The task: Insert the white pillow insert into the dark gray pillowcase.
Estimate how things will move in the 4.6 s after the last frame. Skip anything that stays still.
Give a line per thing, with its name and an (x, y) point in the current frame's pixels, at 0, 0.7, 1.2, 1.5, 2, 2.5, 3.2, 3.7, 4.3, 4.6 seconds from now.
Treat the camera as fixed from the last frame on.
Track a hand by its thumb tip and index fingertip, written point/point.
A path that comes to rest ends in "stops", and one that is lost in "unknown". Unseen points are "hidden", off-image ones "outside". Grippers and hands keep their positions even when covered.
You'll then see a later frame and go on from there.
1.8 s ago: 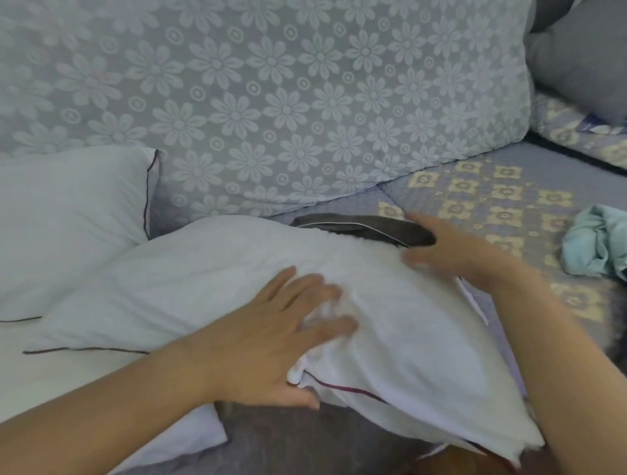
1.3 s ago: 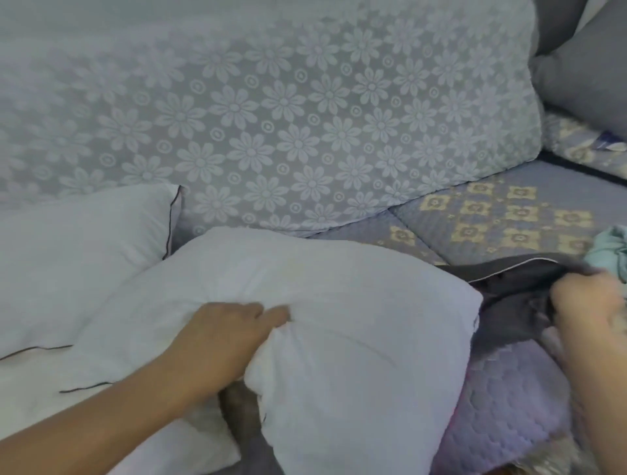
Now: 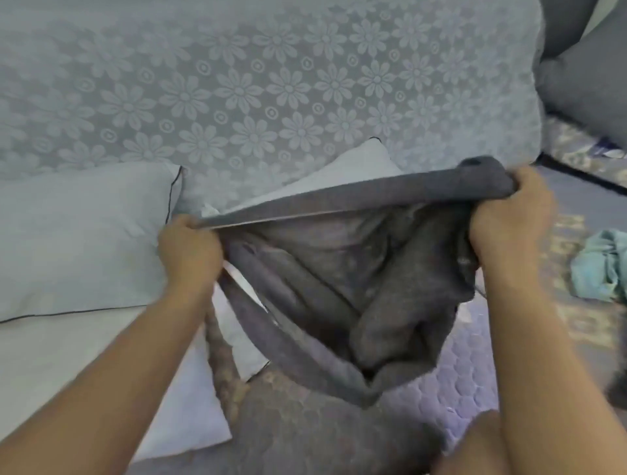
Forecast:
dark gray pillowcase: (358, 279) (356, 319) (322, 326) (329, 336) (354, 344) (349, 341) (303, 327) (307, 323) (397, 330) (380, 337)
left hand: (216, 244)/(222, 242) (267, 410)/(258, 410) (176, 335)/(169, 325) (215, 348)/(205, 340) (212, 361)/(202, 349) (213, 370)/(220, 367) (155, 320)/(166, 346) (386, 309)/(370, 327) (313, 341)/(297, 347) (333, 367)/(326, 358)
right hand: (484, 184)/(474, 179) (467, 327)/(469, 319) (477, 279)/(484, 271) (490, 258)/(490, 229) (241, 356)/(246, 364) (237, 359)/(237, 383) (427, 272)/(434, 279) (413, 295)/(418, 307) (578, 283)/(576, 291) (426, 354)/(431, 299)

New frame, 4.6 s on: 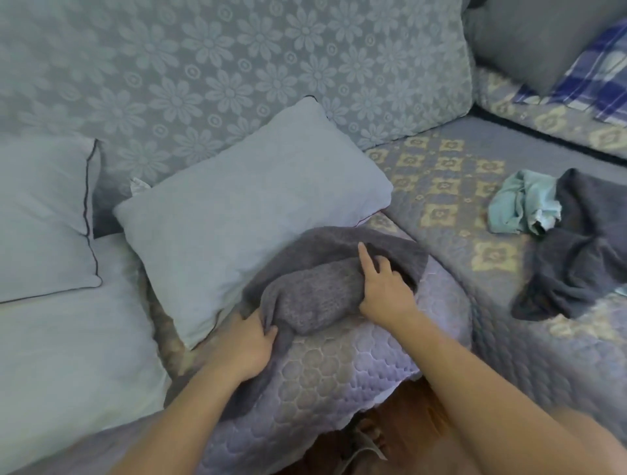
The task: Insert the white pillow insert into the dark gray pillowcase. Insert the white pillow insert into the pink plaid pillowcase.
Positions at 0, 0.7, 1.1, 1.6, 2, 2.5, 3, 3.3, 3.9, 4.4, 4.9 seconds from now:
white pillow insert with red piping: (250, 211) (250, 211) (250, 211) (250, 211) (250, 211) (250, 211) (225, 228) (226, 240) hidden hidden hidden
dark gray pillowcase: (318, 289) outside hidden hidden hidden hidden hidden hidden hidden hidden hidden
white pillow insert with red piping: (41, 215) (41, 215) (41, 215) outside outside (234, 115) (232, 125) (242, 143) outside stops
left hand: (274, 321)/(270, 315) (447, 229)/(457, 198) (35, 300)/(39, 267) outside outside (194, 224)/(184, 209) (132, 220)/(110, 208) (150, 232)/(139, 208) outside outside outside
right hand: (362, 299)/(364, 248) outside (224, 226)/(227, 209) outside/(73, 220) outside (329, 163)/(350, 177) (322, 199)/(322, 203) (347, 222)/(348, 223) outside outside outside

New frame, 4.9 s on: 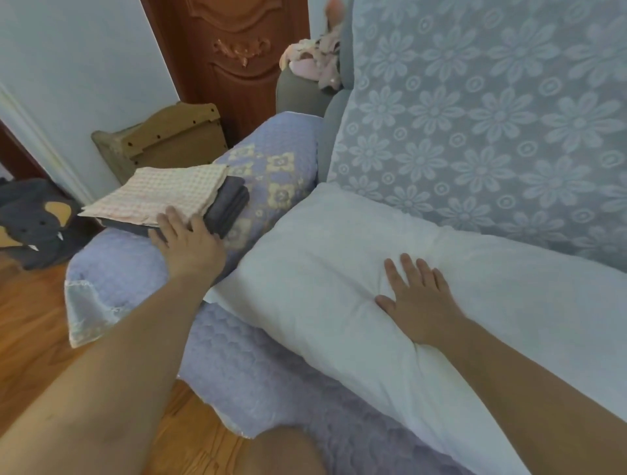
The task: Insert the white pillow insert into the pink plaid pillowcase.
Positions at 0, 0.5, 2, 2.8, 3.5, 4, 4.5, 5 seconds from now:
pink plaid pillowcase: (157, 194) (204, 212) outside outside outside outside outside outside
left hand: (214, 238)/(194, 222) (206, 82)/(232, 79) outside unknown
right hand: (378, 292)/(389, 258) (416, 241)/(425, 199) unknown

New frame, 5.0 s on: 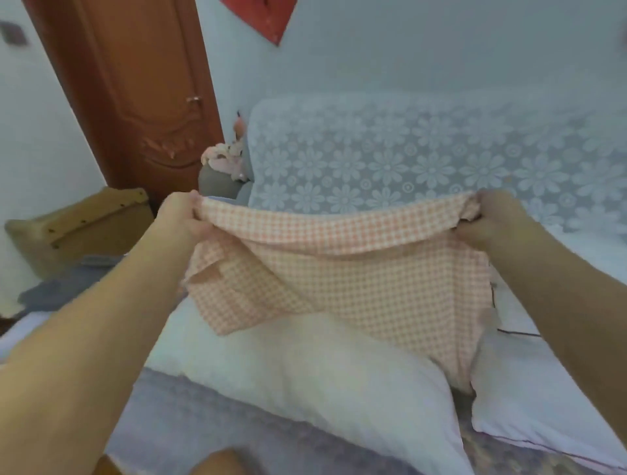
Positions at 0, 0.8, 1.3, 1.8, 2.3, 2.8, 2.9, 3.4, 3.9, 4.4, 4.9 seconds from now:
pink plaid pillowcase: (353, 269) (307, 345) (307, 375) (291, 360) (302, 361) (313, 355) (314, 357) (315, 354) stops
left hand: (201, 189)/(216, 198) (179, 365)/(173, 356) (159, 422)/(163, 426) (363, 392)/(373, 377) (403, 386)/(398, 368) (455, 400)/(447, 381) (455, 395)/(443, 391) (438, 410)/(434, 385) (438, 388)/(438, 399) (435, 378)/(437, 389) (436, 375)/(436, 377)
right hand: (473, 197)/(460, 186) (466, 423)/(462, 424) outside (466, 436)/(472, 419) (453, 400)/(452, 400) (467, 388)/(464, 395) (465, 389)/(462, 394) (466, 394)/(461, 391) (444, 398)/(457, 387) (444, 398)/(439, 380) (438, 407)/(441, 400)

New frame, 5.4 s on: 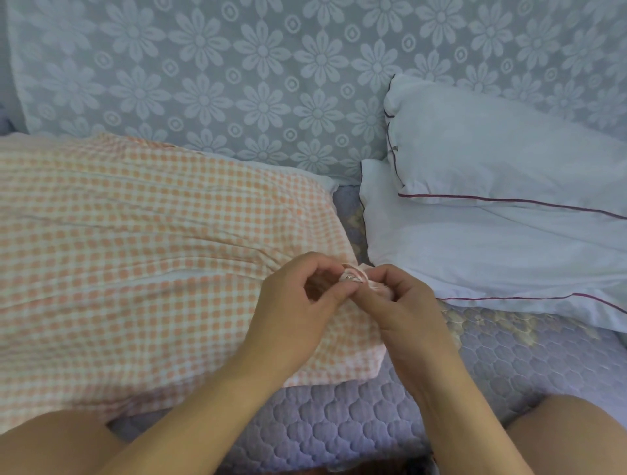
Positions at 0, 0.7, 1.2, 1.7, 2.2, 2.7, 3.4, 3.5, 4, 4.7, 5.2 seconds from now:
large plain white pillow insert: (313, 179) (313, 179) (313, 179) (313, 179) (313, 179) (313, 179) outside (208, 312) stops
pink plaid pillowcase: (162, 269) (169, 264) (161, 268) (140, 276) (137, 278) (155, 277) (216, 338) (209, 342) (191, 298) (198, 230) outside
left hand: (352, 280)/(352, 276) (204, 258)/(210, 264) (146, 294)/(149, 300) (119, 278)/(122, 287) outside outside outside outside outside outside unknown
right hand: (346, 283)/(350, 288) (426, 272)/(429, 255) (199, 292)/(186, 295) (245, 276)/(245, 280) (217, 301)/(217, 279) (280, 253)/(299, 271) (388, 300)/(389, 291) (373, 302)/(374, 268) (265, 270)/(243, 269) (238, 92)/(244, 77) outside

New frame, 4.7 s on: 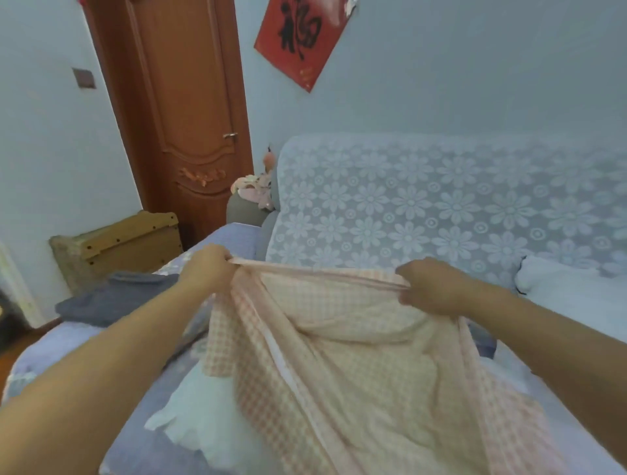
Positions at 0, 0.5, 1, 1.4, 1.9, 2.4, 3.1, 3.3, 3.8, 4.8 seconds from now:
pink plaid pillowcase: (362, 367) (354, 180) (348, 344) (327, 341) (298, 339) (307, 325) (287, 312) (294, 311) (305, 337) (327, 247)
left hand: (225, 268)/(225, 275) (231, 110)/(231, 91) (250, 395)/(255, 358) (300, 345)/(311, 349) (300, 356)/(286, 370) (288, 317)/(298, 326) (266, 293)/(254, 295) (280, 292)/(282, 292) (295, 308)/(284, 315) (269, 165)/(279, 155)
right hand: (397, 292)/(401, 281) (516, 81)/(507, 81) (439, 390)/(424, 352) (358, 354)/(341, 312) (338, 377)/(345, 368) (317, 297)/(317, 306) (277, 299)/(294, 290) (296, 280)/(301, 281) (306, 310)/(306, 312) (356, 169)/(351, 162)

